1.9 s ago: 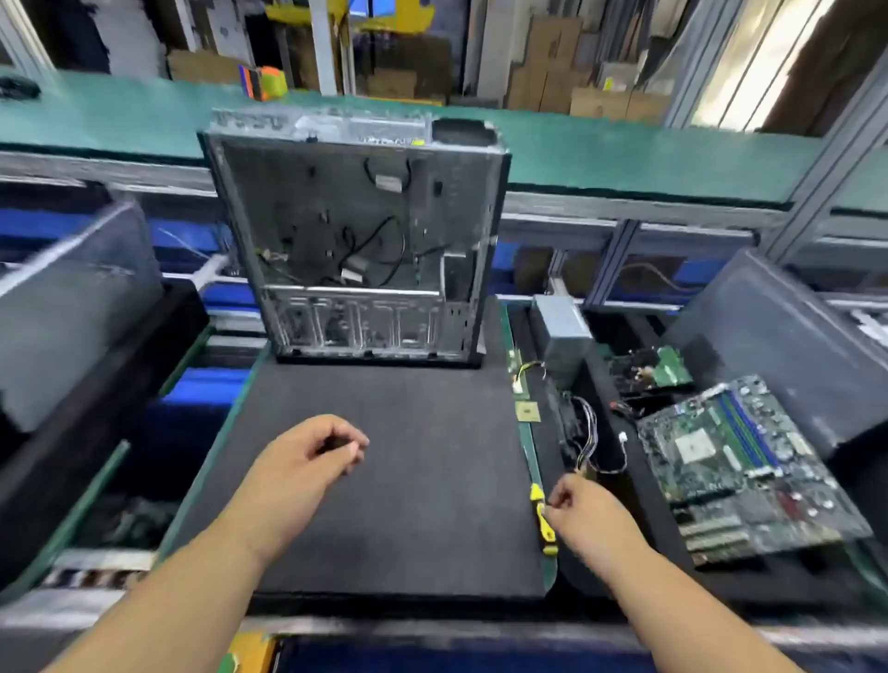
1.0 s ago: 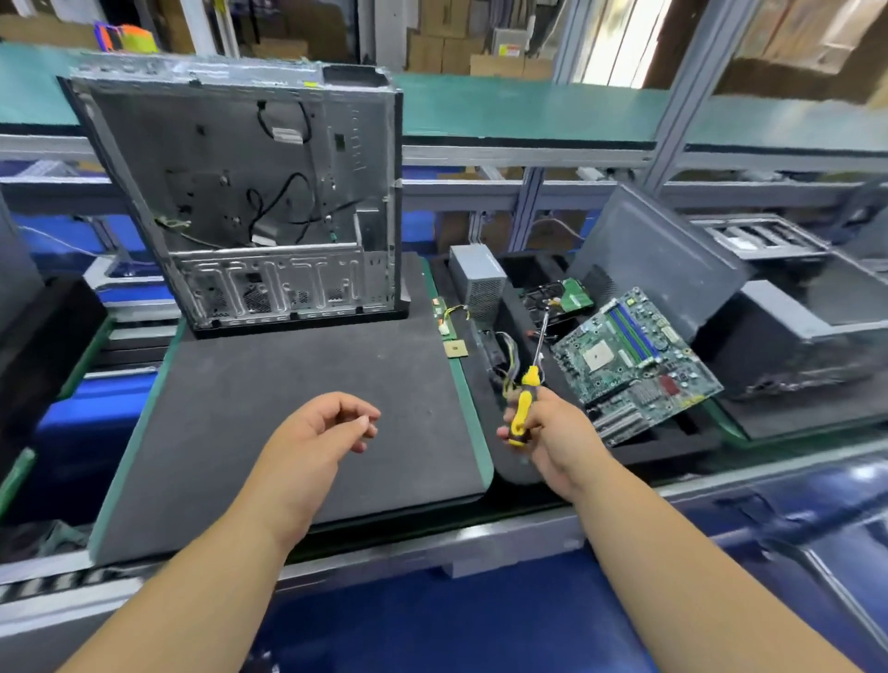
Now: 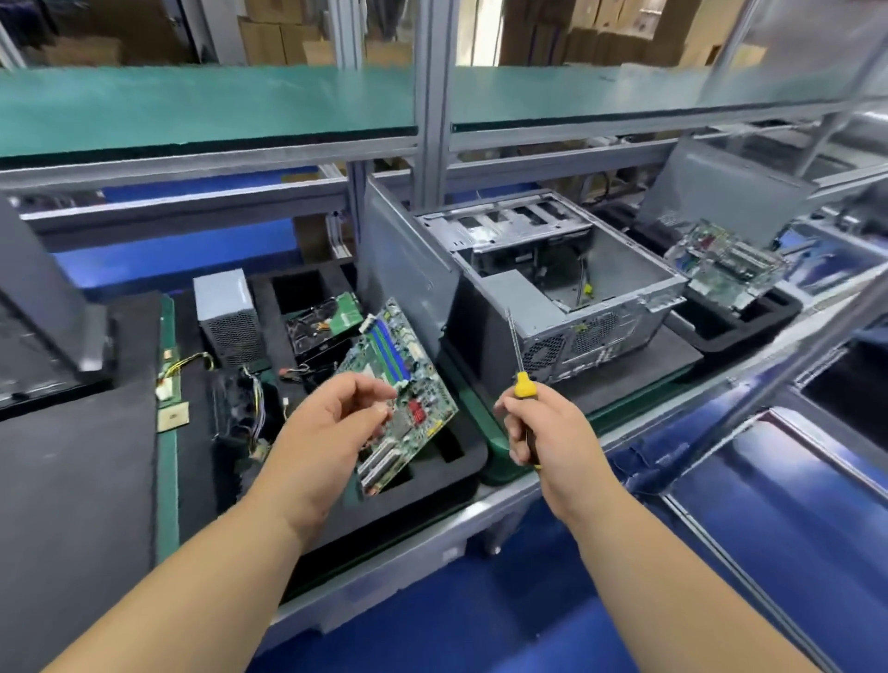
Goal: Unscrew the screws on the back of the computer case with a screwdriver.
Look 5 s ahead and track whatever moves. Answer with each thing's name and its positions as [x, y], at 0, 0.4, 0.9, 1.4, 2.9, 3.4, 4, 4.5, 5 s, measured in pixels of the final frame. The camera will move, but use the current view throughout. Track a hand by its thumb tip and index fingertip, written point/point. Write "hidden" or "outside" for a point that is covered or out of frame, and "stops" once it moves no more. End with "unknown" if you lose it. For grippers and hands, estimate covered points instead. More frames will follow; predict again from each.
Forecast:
yellow and black screwdriver: [524, 389] [477, 346] [438, 323] [614, 326] [691, 269] [667, 275] [666, 260] [675, 255] [671, 299]
open computer case with power supply: [555, 289] [555, 289] [555, 289] [555, 289] [555, 289] [565, 276] [579, 264] [589, 259] [590, 258]
left hand: [380, 408]/[396, 395] [343, 344]/[357, 331] [324, 344]/[336, 328] [491, 344]/[510, 332] [601, 297]/[613, 287] [617, 309]/[602, 289] [618, 297]/[610, 284] [616, 291]/[610, 270] [632, 310]/[617, 265]
right hand: [506, 401]/[497, 413] [464, 357]/[448, 361] [424, 336]/[410, 341] [599, 332]/[578, 333] [674, 283]/[672, 282] [657, 282]/[654, 278] [655, 269]/[663, 268] [672, 263]/[672, 253] [672, 300]/[667, 297]

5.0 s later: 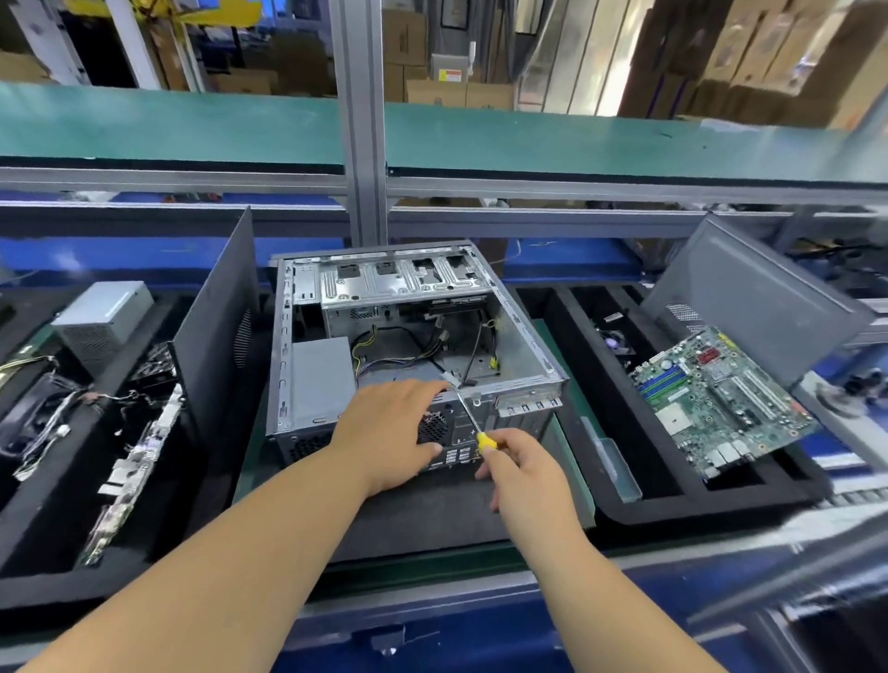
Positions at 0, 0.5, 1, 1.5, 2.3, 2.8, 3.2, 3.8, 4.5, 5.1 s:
yellow and black screwdriver: [484, 441] [478, 462] [472, 464] [469, 465] [474, 455] [471, 466] [476, 458] [473, 459] [468, 466] [465, 467]
left hand: [445, 439]/[447, 372] [438, 449]/[443, 369] [436, 446]/[444, 369] [436, 445]/[444, 369] [432, 450]/[444, 369] [434, 446]/[443, 370] [434, 446]/[443, 370] [435, 445]/[444, 371] [427, 447]/[443, 371] [420, 445]/[440, 371]
right hand: [488, 441]/[477, 436] [485, 462]/[469, 461] [478, 466]/[458, 466] [474, 469]/[445, 470] [465, 450]/[475, 463] [473, 455]/[456, 479] [464, 455]/[473, 479] [472, 462]/[465, 490] [467, 456]/[444, 483] [466, 458]/[442, 485]

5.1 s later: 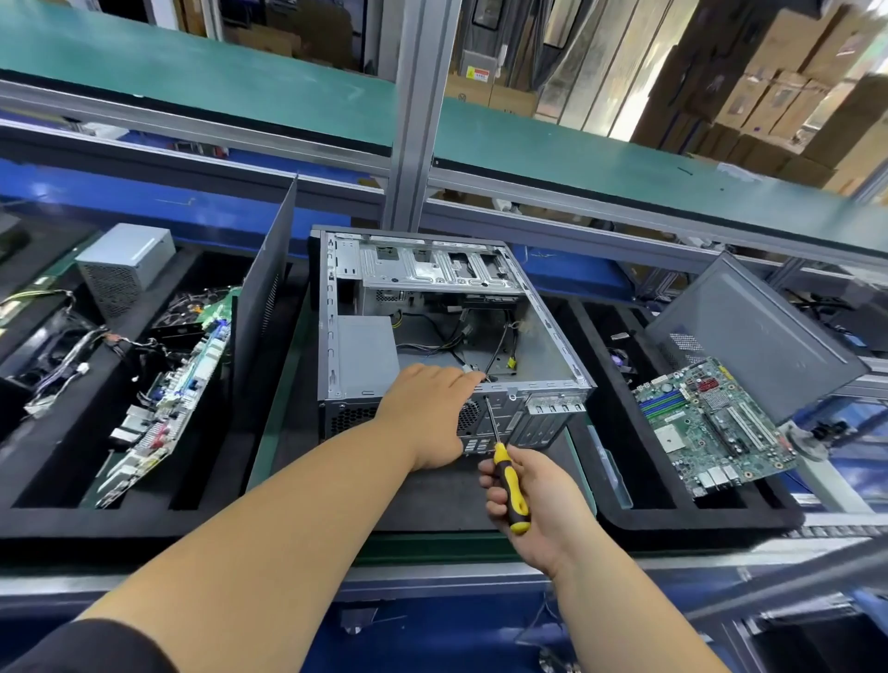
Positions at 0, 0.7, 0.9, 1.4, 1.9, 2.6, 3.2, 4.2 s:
yellow and black screwdriver: [501, 455] [506, 457] [507, 454] [503, 456] [503, 436] [510, 448] [495, 461] [489, 465]
left hand: [455, 430]/[482, 362] [455, 431]/[482, 363] [456, 432]/[484, 366] [455, 432]/[483, 365] [457, 432]/[482, 365] [458, 429]/[484, 366] [458, 424]/[485, 367] [475, 422]/[486, 431]
right hand: [502, 447]/[478, 470] [509, 447]/[488, 473] [501, 450]/[495, 467] [504, 450]/[488, 472] [508, 443]/[498, 474] [504, 450]/[503, 450] [488, 397]/[473, 406] [483, 426]/[477, 425]

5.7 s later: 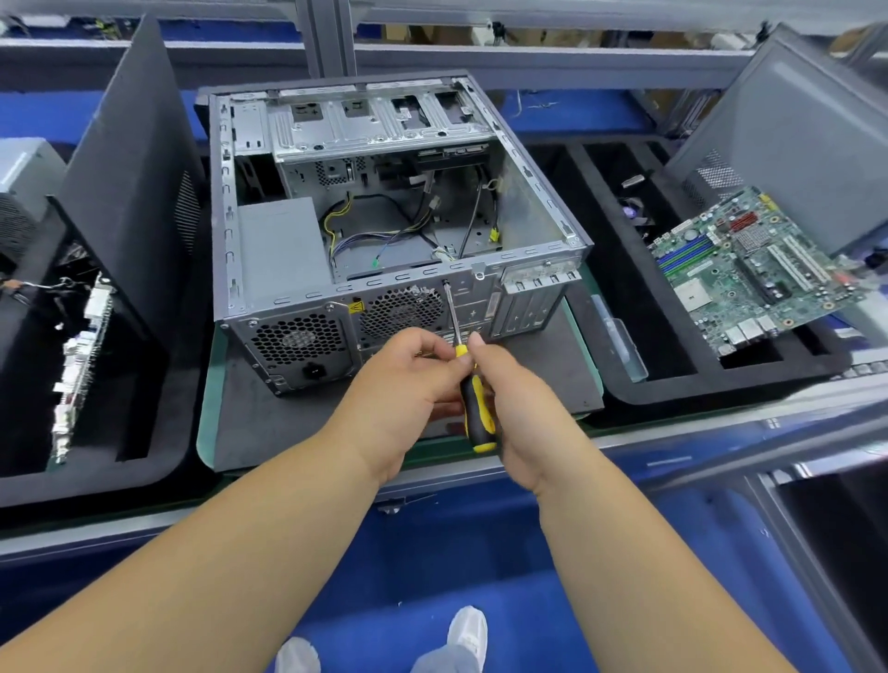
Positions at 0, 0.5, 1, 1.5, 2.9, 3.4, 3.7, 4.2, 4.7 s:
yellow and black screwdriver: [463, 358] [481, 355] [473, 359] [475, 351] [482, 356] [502, 345] [501, 341] [496, 347] [494, 348]
left hand: [469, 356]/[463, 356] [433, 333]/[445, 332] [431, 306]/[449, 289] [441, 291]/[452, 289] stops
right hand: [464, 338]/[444, 357] [480, 356]/[456, 372] [475, 362]/[449, 371] [477, 345]/[444, 362] [471, 348]/[470, 370] [504, 343]/[487, 363] [505, 336]/[488, 355] [498, 347]/[482, 370] [498, 344]/[482, 375]

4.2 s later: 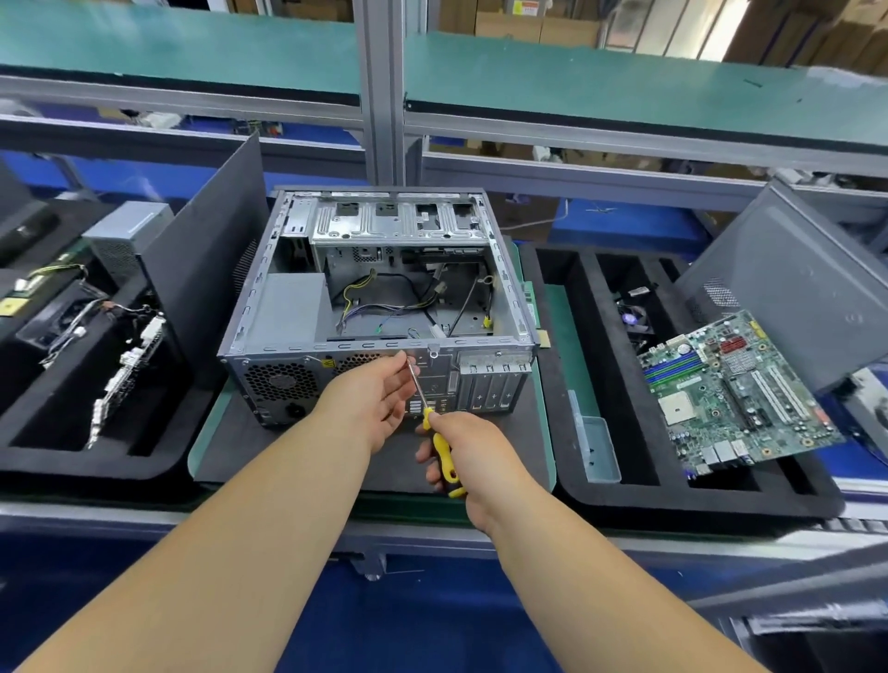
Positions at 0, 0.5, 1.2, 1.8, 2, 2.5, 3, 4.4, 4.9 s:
yellow and black screwdriver: [430, 416] [425, 416] [415, 415] [406, 416] [414, 416] [421, 420] [551, 393] [630, 389] [448, 371]
left hand: [406, 354]/[416, 359] [405, 359]/[416, 361] [403, 360]/[418, 362] [409, 354]/[421, 361] [406, 357]/[420, 361] [406, 360]/[426, 361] [496, 385]/[513, 397] [612, 374]/[626, 355] [370, 344]/[391, 322]
right hand: [432, 417]/[414, 433] [431, 414]/[408, 437] [408, 414]/[395, 427] [403, 413]/[386, 424] [399, 412]/[399, 428] [423, 411]/[406, 431] [506, 390]/[507, 377] [612, 392]/[614, 400] [429, 398]/[421, 379]

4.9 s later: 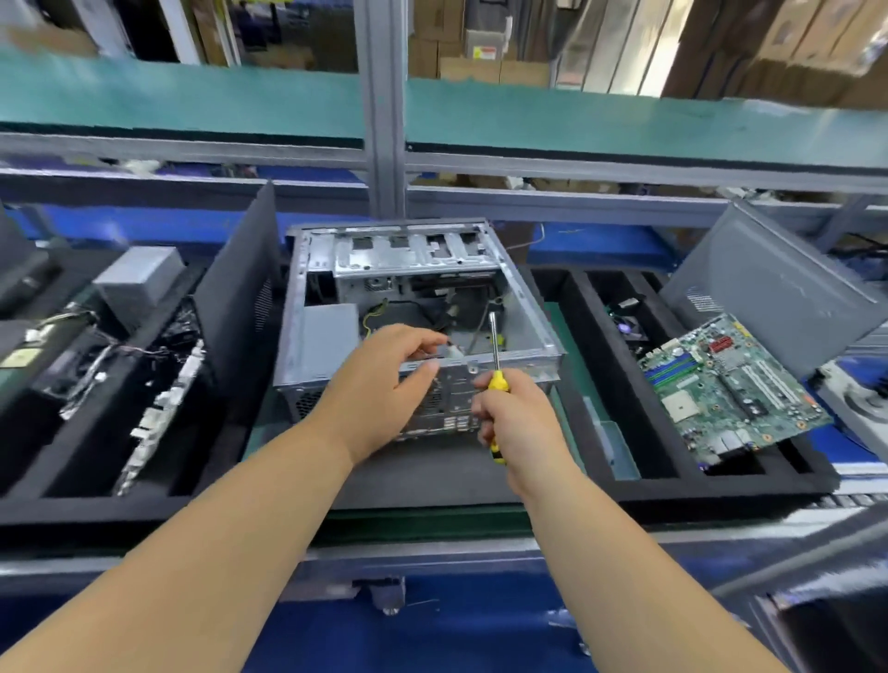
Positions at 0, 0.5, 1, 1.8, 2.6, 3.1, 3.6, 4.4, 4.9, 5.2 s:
yellow and black screwdriver: [498, 383] [393, 419] [382, 453] [383, 443] [381, 435] [378, 440] [385, 434] stops
left hand: [431, 363]/[447, 342] [344, 406]/[359, 366] [359, 405]/[374, 350] [368, 392]/[381, 343] [381, 381]/[394, 354] stops
right hand: [483, 409]/[475, 392] [386, 454]/[373, 434] [369, 459]/[357, 461] [384, 435]/[361, 440] [384, 422]/[350, 448] [376, 426]/[363, 449] [387, 425]/[363, 453] [383, 423]/[352, 459] [384, 428]/[380, 463] [383, 430]/[373, 460]

